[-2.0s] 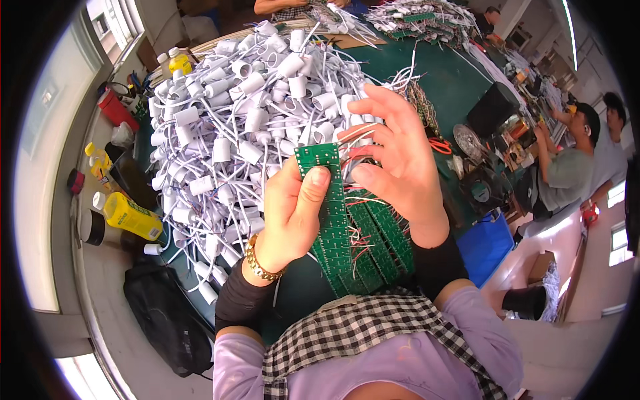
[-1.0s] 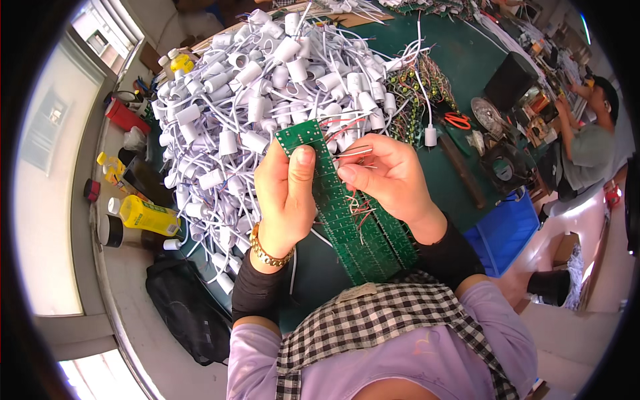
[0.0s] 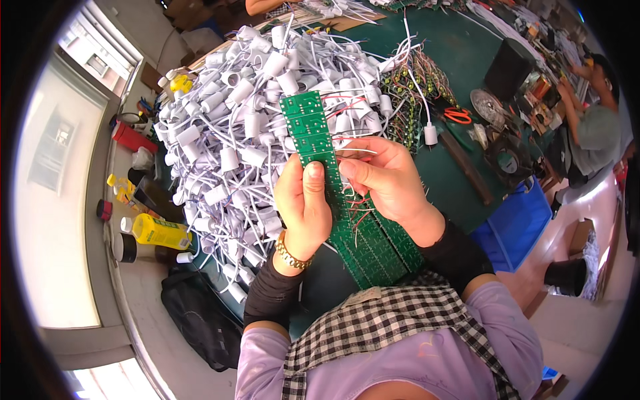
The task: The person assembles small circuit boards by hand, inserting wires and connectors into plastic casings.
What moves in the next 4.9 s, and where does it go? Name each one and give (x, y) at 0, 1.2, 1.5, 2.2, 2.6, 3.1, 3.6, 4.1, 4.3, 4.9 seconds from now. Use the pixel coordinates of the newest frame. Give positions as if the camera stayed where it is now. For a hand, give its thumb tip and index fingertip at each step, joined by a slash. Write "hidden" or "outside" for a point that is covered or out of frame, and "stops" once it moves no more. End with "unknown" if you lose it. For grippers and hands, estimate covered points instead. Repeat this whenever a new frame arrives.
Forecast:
green circuit board strip with wires: (327, 180) (320, 175) (339, 178) (305, 170) (316, 178) (328, 179) (356, 197) (342, 171) (349, 172) (379, 169)
left hand: (314, 163)/(326, 154) (300, 154)/(329, 146) (324, 164)/(347, 156) (287, 148)/(308, 139) (301, 158)/(314, 151) (317, 163)/(318, 149) (355, 193)/(357, 180) (338, 170)/(347, 169) (353, 171)/(352, 169) (386, 198)/(379, 184)
right hand: (347, 167)/(339, 150) (337, 177)/(329, 168) (351, 179)/(342, 171) (436, 148)/(422, 141) (326, 204)/(332, 177) (347, 167)/(341, 160) (397, 179)/(392, 169) (366, 199)/(365, 167) (370, 187)/(370, 170) (409, 177)/(406, 171)

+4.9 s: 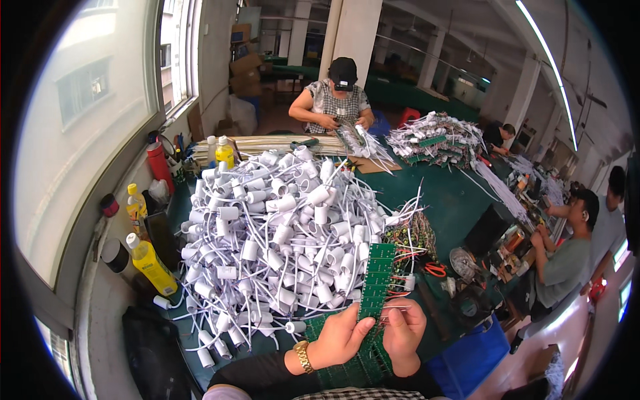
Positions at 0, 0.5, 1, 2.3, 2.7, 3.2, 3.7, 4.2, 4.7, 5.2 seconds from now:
green circuit board strip with wires: (372, 300) (370, 303) (366, 297) (342, 278) (337, 275) (333, 278) (324, 272) (328, 277) (331, 280) (335, 284)
left hand: (373, 321)/(368, 310) (369, 321)/(369, 310) (364, 319)/(363, 307) (343, 294)/(349, 284) (345, 294)/(346, 287) (338, 289)/(342, 282) (329, 286)/(334, 280) (334, 300)/(339, 287) (339, 307)/(344, 292) (344, 311)/(347, 294)
right hand: (393, 310)/(391, 305) (375, 332)/(375, 315) (373, 328)/(372, 322) (402, 305)/(391, 299) (357, 318)/(361, 312) (382, 320)/(400, 302) (368, 339)/(368, 303) (358, 340)/(361, 322) (349, 350)/(364, 328) (380, 337)/(404, 319)

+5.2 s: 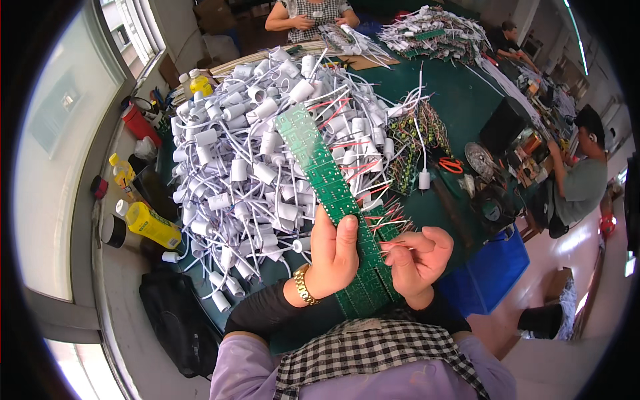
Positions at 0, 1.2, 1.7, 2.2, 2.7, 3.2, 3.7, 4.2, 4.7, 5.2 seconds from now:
green circuit board strip with wires: (332, 188) (331, 188) (332, 192) (352, 193) (366, 198) (424, 210) (393, 257) (395, 247) (401, 251) (401, 251)
wide green circuit board panel: (425, 130) (425, 130) (425, 130) (425, 130) (425, 130) (425, 130) (425, 130) (425, 132) (453, 125) (375, 159)
left hand: (347, 220)/(349, 199) (346, 214)/(350, 196) (347, 219)/(350, 201) (365, 223)/(365, 202) (376, 227)/(377, 205) (375, 212)/(374, 197) (381, 225)/(385, 207) (396, 296)/(409, 258) (370, 288)/(389, 262) (363, 208)/(357, 169)
right hand: (395, 249)/(422, 225) (370, 237)/(375, 218) (382, 241)/(398, 233) (384, 243)/(393, 205) (450, 229)/(440, 196) (435, 226)/(436, 219) (411, 255)/(413, 249) (434, 151)/(436, 142) (459, 132)/(465, 122) (418, 203)/(421, 175)

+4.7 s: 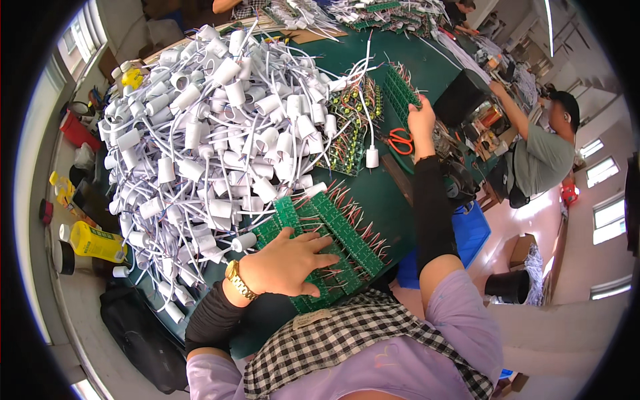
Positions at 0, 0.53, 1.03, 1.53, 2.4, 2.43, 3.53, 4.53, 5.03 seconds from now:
wide green circuit board panel: (402, 98) (305, 145) (297, 221) (338, 288) (392, 113) (394, 117) (386, 107) (357, 121) (357, 121)
green circuit board strip with wires: hidden hidden hidden hidden hidden hidden (331, 98) (253, 233) (201, 222)
left hand: (320, 283)/(337, 254) (293, 205)/(285, 158) (267, 241)/(270, 202) (305, 272)/(315, 260) (381, 125)/(376, 116) (387, 128)/(383, 120) (342, 70)/(353, 69) (221, 161)/(223, 155) (152, 164)/(169, 150)
right hand: (409, 105)/(416, 95) (361, 189)/(364, 156) (288, 214)/(273, 169) (340, 257)/(324, 231) (382, 122)/(398, 115) (386, 123)/(401, 115) (386, 105)/(387, 106) (234, 147)/(231, 142) (306, 114)/(290, 102)

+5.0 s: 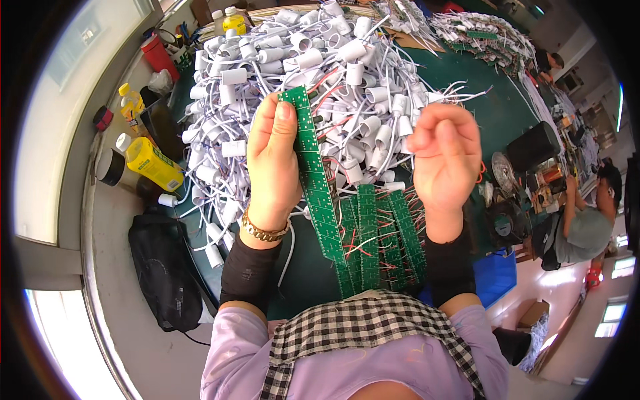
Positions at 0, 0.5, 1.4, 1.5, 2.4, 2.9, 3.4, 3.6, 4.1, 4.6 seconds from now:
green circuit board strip with wires: (313, 175) (316, 178) (344, 191) (349, 199) (376, 190) (348, 187) (347, 182) (333, 181) (342, 192) (331, 209)
left hand: (282, 102)/(302, 96) (283, 107)/(300, 104) (349, 137)/(358, 127) (364, 144)/(372, 135) (399, 177)/(385, 151) (348, 146)/(343, 119) (347, 152)/(333, 120) (313, 135)/(317, 128) (317, 148)/(322, 137) (291, 174)/(323, 154)
right hand: (450, 119)/(436, 103) (325, 199)/(318, 157) (362, 202)/(344, 173) (369, 209)/(351, 176) (397, 196)/(398, 186) (413, 207)/(420, 169) (440, 176)/(440, 171) (425, 201)/(424, 179) (353, 226)/(359, 200) (394, 242)/(403, 235)

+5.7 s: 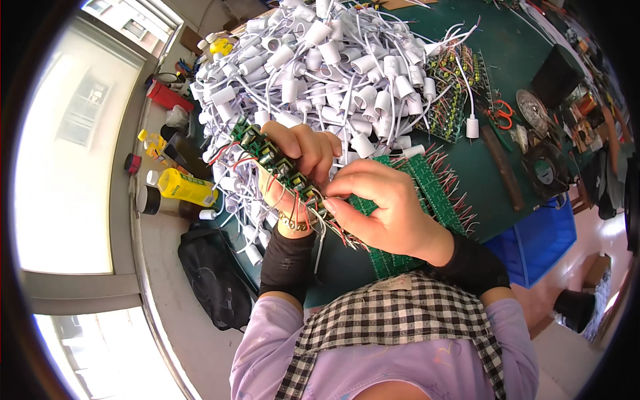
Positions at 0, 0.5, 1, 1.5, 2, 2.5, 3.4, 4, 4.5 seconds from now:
green circuit board strip with wires: (295, 182) (298, 174) (313, 174) (290, 170) (279, 169) (292, 169) (301, 155) (310, 145) (323, 147)
left hand: (268, 173)/(292, 152) (267, 178)/(306, 158) (260, 138)/(304, 136) (241, 127)/(274, 126) (226, 148)/(262, 135) (246, 149)/(283, 135) (251, 133)/(283, 120) (259, 120)/(286, 98) (327, 130)/(332, 114)
right hand: (333, 206)/(331, 193) (330, 206)/(328, 187) (357, 192)/(356, 190) (360, 208)/(351, 184) (337, 213)/(332, 191) (336, 217)/(337, 205) (410, 221)/(427, 213) (366, 190)/(364, 166) (391, 189)/(398, 176)

